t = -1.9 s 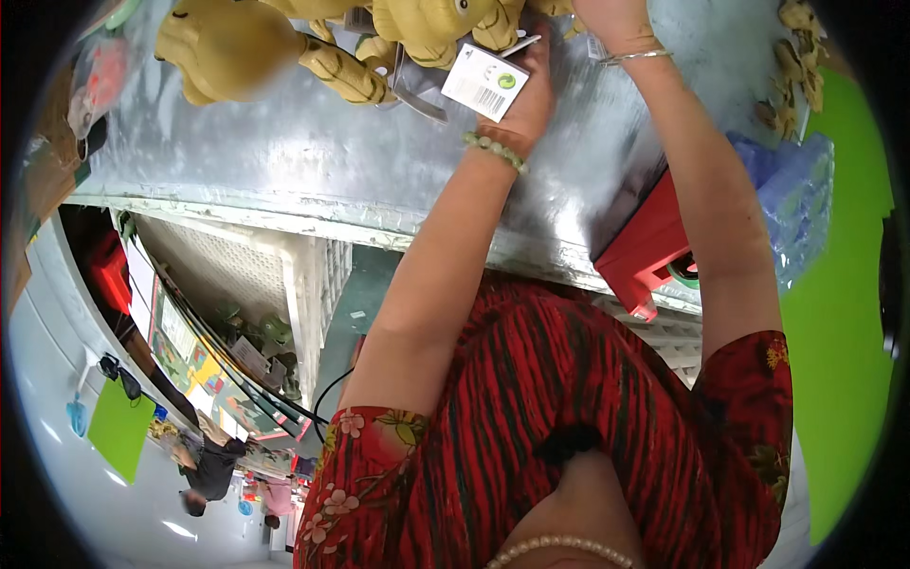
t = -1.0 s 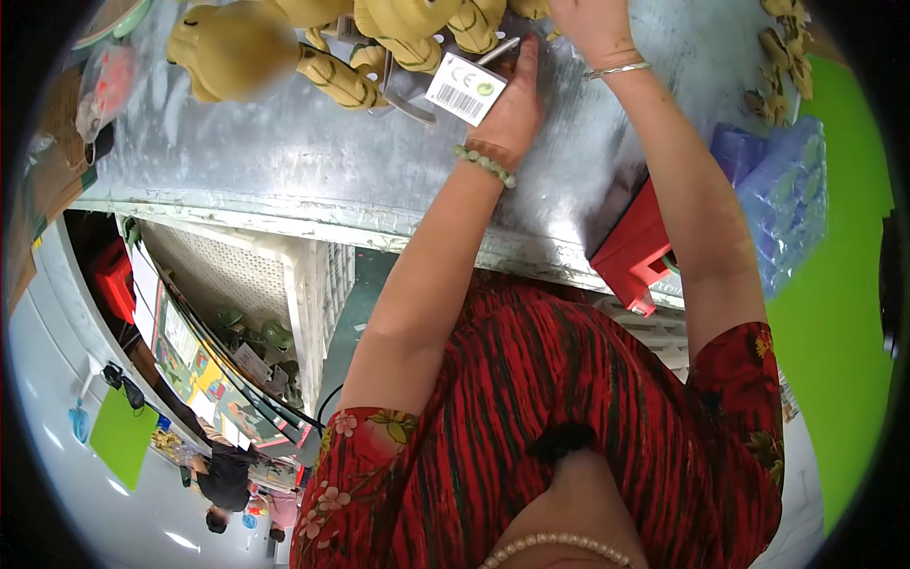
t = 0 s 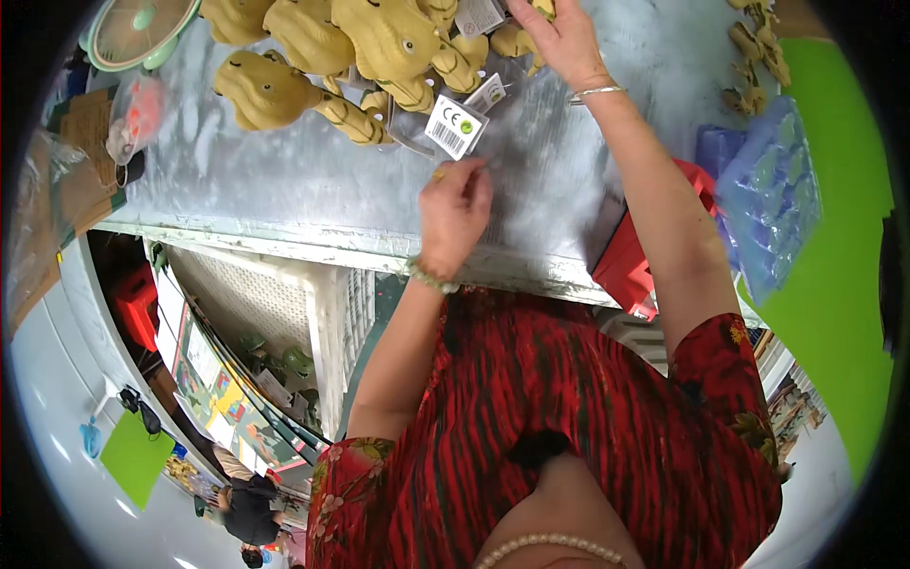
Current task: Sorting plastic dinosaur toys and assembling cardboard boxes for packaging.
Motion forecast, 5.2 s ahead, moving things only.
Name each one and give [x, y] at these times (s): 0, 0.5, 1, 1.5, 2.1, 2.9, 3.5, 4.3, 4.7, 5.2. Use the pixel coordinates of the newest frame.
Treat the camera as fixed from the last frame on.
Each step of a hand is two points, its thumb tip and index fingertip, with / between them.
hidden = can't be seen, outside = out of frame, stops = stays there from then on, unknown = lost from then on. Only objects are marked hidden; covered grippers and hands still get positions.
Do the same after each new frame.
yellow toy dinosaur: [526, 28] [537, 16] [532, 46] [519, 55] [528, 46] [524, 33] [519, 32] [526, 13] stops
left hand: [482, 177]/[479, 165] [535, 154]/[539, 126] [546, 105]/[531, 82] [542, 113]/[534, 93] [463, 195]/[466, 188] [538, 93]/[520, 90] [519, 81]/[503, 78] [518, 84]/[504, 82] [514, 98]/[507, 100] [530, 111]/[526, 110]
right hand: outside [510, 24]/[522, 5] [502, 10]/[503, 18] [493, 14]/[495, 15] [508, 2]/[511, 10] outside outside [497, 11]/[496, 10] [499, 10]/[503, 21] [502, 5]/[507, 9]

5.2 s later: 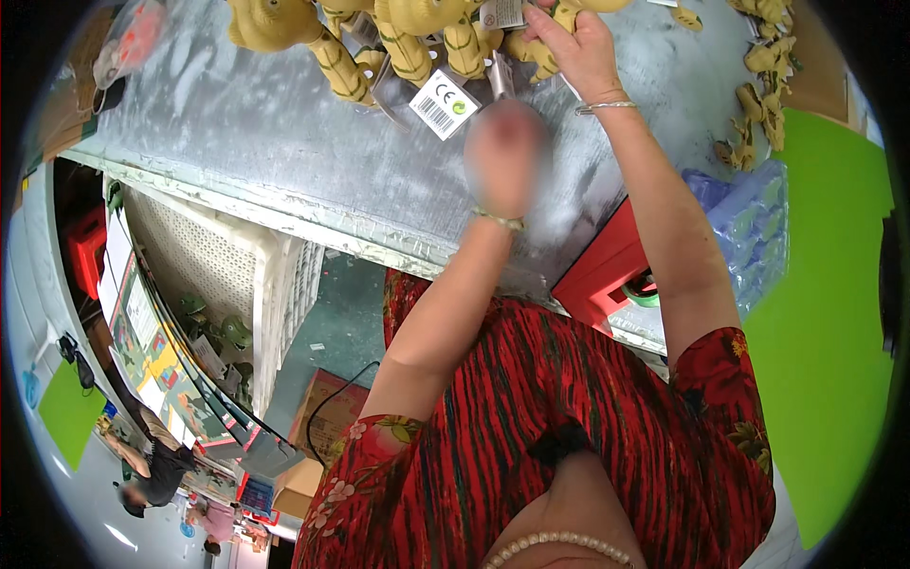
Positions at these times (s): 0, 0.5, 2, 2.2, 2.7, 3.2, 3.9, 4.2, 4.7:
yellow toy dinosaur: [557, 26] [562, 23] [570, 19] [583, 9] [612, 22] [581, 39] outside outside outside
clear plastic tray of yellow toy dinosaurs: [390, 28] [390, 28] [390, 28] [390, 28] [390, 28] [390, 28] [446, 72] [539, 120] [557, 118]
left hand: [528, 119]/[524, 117] [525, 144]/[527, 133] [436, 213]/[438, 202] [226, 135]/[231, 131] outside outside [397, 25]/[400, 21] [431, 99]/[422, 105] [389, 32]/[378, 23]
right hand: [537, 9]/[539, 14] [536, 7]/[538, 4] [530, 45]/[534, 26] [548, 40]/[553, 12] [586, 72]/[576, 28] [546, 72]/[550, 33] outside outside outside

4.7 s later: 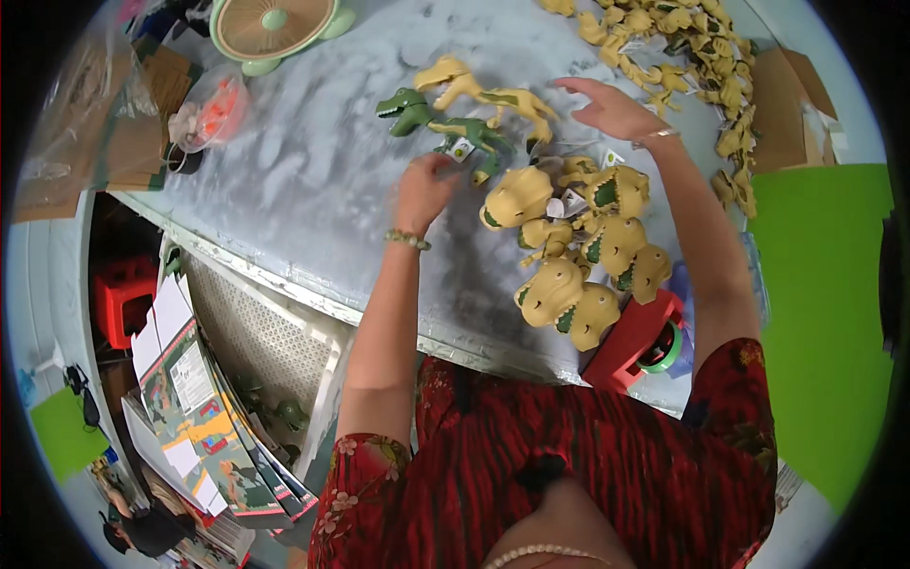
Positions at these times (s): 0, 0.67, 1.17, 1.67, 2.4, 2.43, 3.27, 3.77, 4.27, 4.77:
green toy dinosaur: [455, 129] [455, 129] [405, 153] [412, 125] [480, 95] [492, 97] [521, 99] [491, 143] [500, 122] [541, 128]
clear plastic tray of yellow toy dinosaurs: [580, 242] [569, 207] [557, 164] stops
left hand: [456, 173]/[444, 163] [456, 223]/[431, 217] [419, 159]/[426, 172] [396, 149]/[394, 152] [397, 170]/[375, 146] [415, 176]/[392, 149] [496, 216]/[485, 183] [492, 207]/[478, 181] [491, 204]/[475, 179] [483, 201]/[459, 167]
right hand: [578, 119]/[557, 88] [588, 213]/[591, 195] [560, 251]/[560, 251] [431, 138]/[438, 125] [414, 97]/[433, 82] [424, 95]/[446, 80] [471, 87]/[492, 76] [469, 120]/[464, 104] [463, 106]/[474, 104] [477, 122]/[486, 120]

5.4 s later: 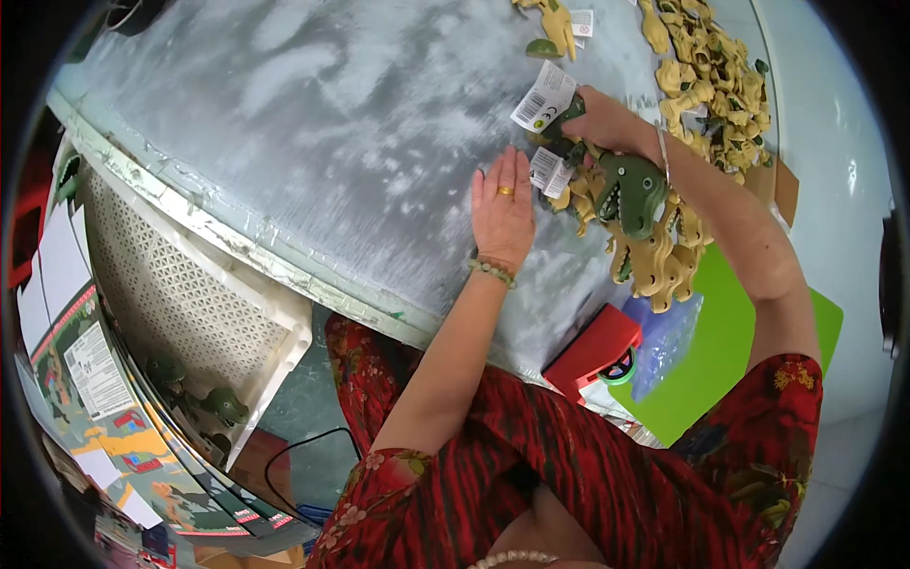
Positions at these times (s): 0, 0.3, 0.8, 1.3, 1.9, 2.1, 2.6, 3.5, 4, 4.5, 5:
green toy dinosaur: [600, 168] [603, 166] [588, 168] [588, 164] [585, 167] [584, 170] [586, 199] [583, 210] stops
left hand: [523, 200]/[523, 154] [524, 200]/[523, 160] [536, 111]/[515, 72] [541, 117]/[544, 97] [547, 161]/[550, 125] [533, 165]/[538, 123] [523, 138]/[522, 93] [552, 77]/[556, 70] [541, 111]/[539, 103] [533, 102]/[536, 97] [533, 101]/[539, 96]
right hand: [565, 128]/[569, 107] [562, 129]/[566, 113] [551, 130]/[561, 115] [563, 137]/[570, 99] [563, 140]/[562, 105] [564, 141]/[562, 105] [571, 152]/[570, 112] [558, 153]/[546, 125] [558, 158]/[557, 133] [552, 167]/[551, 142] [553, 167]/[548, 139]

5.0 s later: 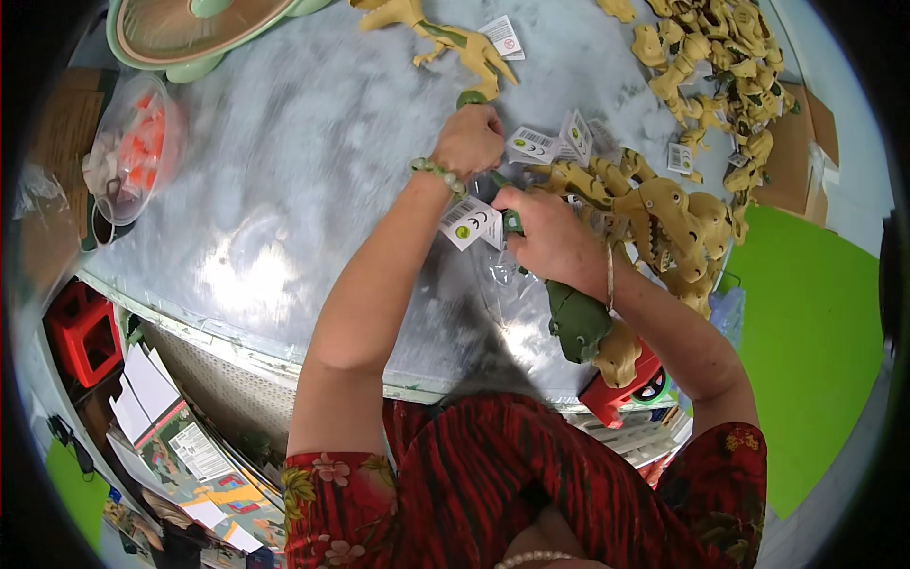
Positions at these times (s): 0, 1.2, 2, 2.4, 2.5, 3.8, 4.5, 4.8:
left hand: [488, 151]/[494, 142] [481, 155]/[484, 140] [477, 171]/[478, 168] [477, 169]/[477, 165] [479, 168]/[477, 163] [477, 189]/[462, 168] stops
right hand: [513, 234]/[500, 206] [508, 223]/[499, 173] [505, 228]/[502, 181] [510, 226]/[496, 183] stops

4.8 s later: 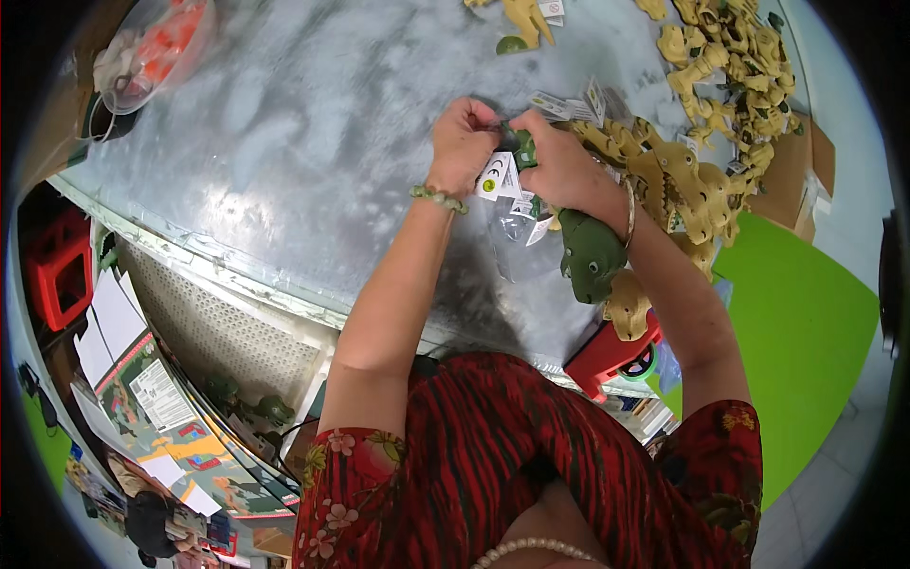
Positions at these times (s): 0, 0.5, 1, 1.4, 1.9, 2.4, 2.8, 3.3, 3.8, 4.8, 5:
green toy dinosaur: [563, 216] [566, 212] [562, 216] [558, 217] [547, 209] [547, 193] [546, 177] [540, 192] [542, 195] [554, 208] [541, 213]
left hand: [500, 136]/[490, 118] [497, 137]/[489, 111] [492, 137]/[495, 117] [498, 135]/[490, 133] [491, 132]/[493, 126] [490, 129]/[499, 120] [479, 118]/[477, 112] [459, 135]/[466, 119] [494, 165]/[551, 139] [538, 174]/[556, 163] [545, 175]/[556, 163]
right hand: [524, 172]/[517, 125] [526, 172]/[522, 126] [516, 174]/[510, 129] [516, 172]/[517, 133] [511, 163]/[506, 125] [506, 155]/[508, 121] [503, 155]/[504, 114] [502, 150]/[519, 112] [563, 44]/[567, 55] [554, 209]/[545, 183] [548, 215]/[538, 188]

